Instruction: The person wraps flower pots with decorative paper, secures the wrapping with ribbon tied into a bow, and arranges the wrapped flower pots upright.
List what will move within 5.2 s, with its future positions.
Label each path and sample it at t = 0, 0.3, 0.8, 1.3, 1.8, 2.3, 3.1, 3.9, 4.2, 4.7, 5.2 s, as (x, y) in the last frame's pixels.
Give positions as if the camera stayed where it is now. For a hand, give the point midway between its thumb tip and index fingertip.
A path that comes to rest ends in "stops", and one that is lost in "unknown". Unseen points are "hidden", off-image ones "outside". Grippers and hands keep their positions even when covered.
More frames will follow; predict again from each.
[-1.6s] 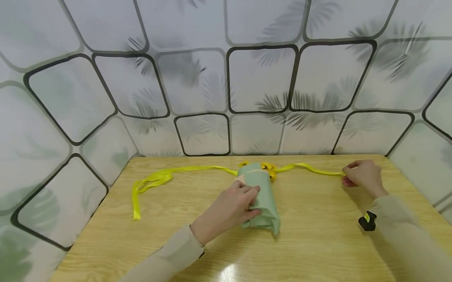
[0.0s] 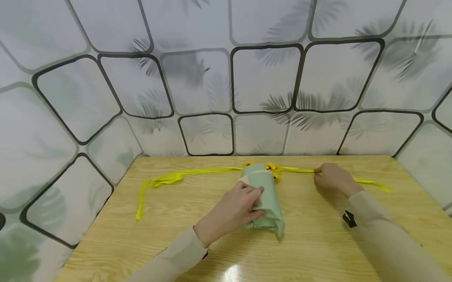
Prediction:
flower pot wrapped in green paper: (265, 197) (265, 197) (264, 198) (261, 198) (259, 196) (259, 197) (258, 170) (256, 170) (255, 170) (255, 171) (257, 182)
yellow satin ribbon: (219, 170) (226, 170) (233, 170) (233, 170) (233, 170) (233, 170) (233, 170) (233, 170) (233, 170) (210, 173) (214, 180)
left hand: (260, 211) (262, 209) (261, 209) (256, 194) (246, 193) (249, 196) (250, 171) (248, 169) (248, 169) (249, 172) (251, 184)
right hand: (313, 174) (327, 175) (326, 173) (266, 200) (264, 204) (264, 207) (262, 180) (260, 170) (260, 170) (258, 175) (260, 188)

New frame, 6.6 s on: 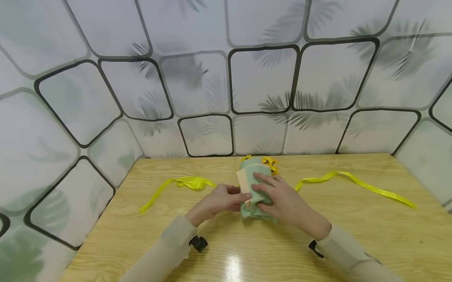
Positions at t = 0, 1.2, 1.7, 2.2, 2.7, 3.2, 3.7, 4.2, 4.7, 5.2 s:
yellow satin ribbon: (211, 184) (229, 190) (231, 190) (231, 188) (231, 189) (231, 188) (232, 187) (252, 167) stops
left hand: (247, 192) (166, 199) (192, 170) (133, 131) (205, 149) (247, 151) (232, 175) (250, 203) stops
right hand: (254, 196) (254, 197) (253, 197) (254, 197) (253, 197) (254, 197) (254, 197) (254, 197) (258, 193) (261, 172)

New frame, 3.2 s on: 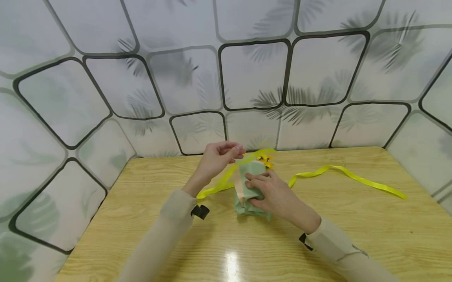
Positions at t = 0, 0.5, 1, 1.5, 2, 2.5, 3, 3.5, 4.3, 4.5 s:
yellow satin ribbon: (225, 186) (226, 185) (245, 165) (245, 165) (245, 165) (245, 167) (249, 172) (254, 175) (258, 176) (258, 176)
left hand: (240, 148) (226, 173) (244, 201) (244, 199) (244, 199) (250, 196) (255, 193) stops
right hand: (248, 195) (247, 194) (248, 194) (252, 191) (255, 169) (254, 172) (257, 176) (263, 178) (290, 180) (296, 180)

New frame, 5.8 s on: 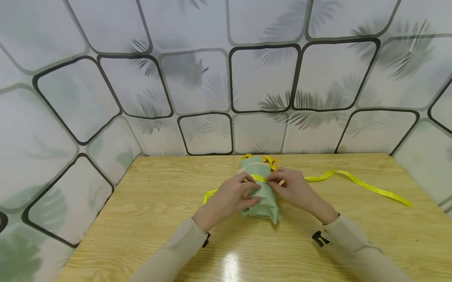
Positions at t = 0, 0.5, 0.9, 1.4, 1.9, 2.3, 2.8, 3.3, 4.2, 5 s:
right hand: (267, 183) (290, 182) (308, 184) (330, 183) (319, 181) (276, 182) (286, 181) (309, 185) (289, 192) (325, 180)

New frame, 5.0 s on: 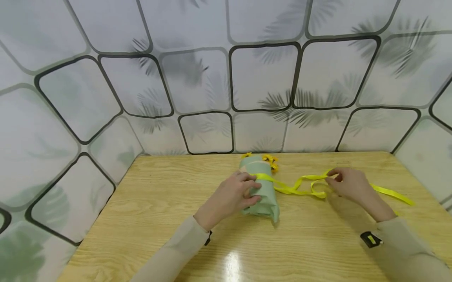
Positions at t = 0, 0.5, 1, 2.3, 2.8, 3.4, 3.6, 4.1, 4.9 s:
yellow satin ribbon: (268, 178) (268, 179) (268, 179) (266, 179) (263, 179) (261, 179) (259, 179) stops
right hand: (326, 178) (370, 182) (362, 177) (259, 161) (269, 182) (268, 183) (265, 190) (263, 191) (260, 191)

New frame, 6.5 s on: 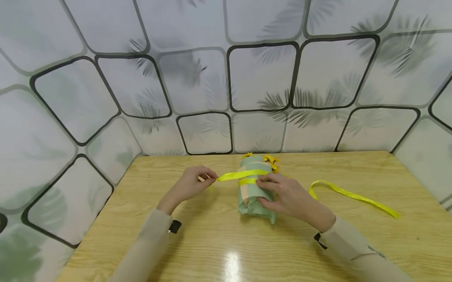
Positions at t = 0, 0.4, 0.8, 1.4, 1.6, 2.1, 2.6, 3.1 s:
left hand: (217, 179) (199, 187) (189, 184) (242, 175) (245, 175) (232, 181) (222, 176) (208, 164)

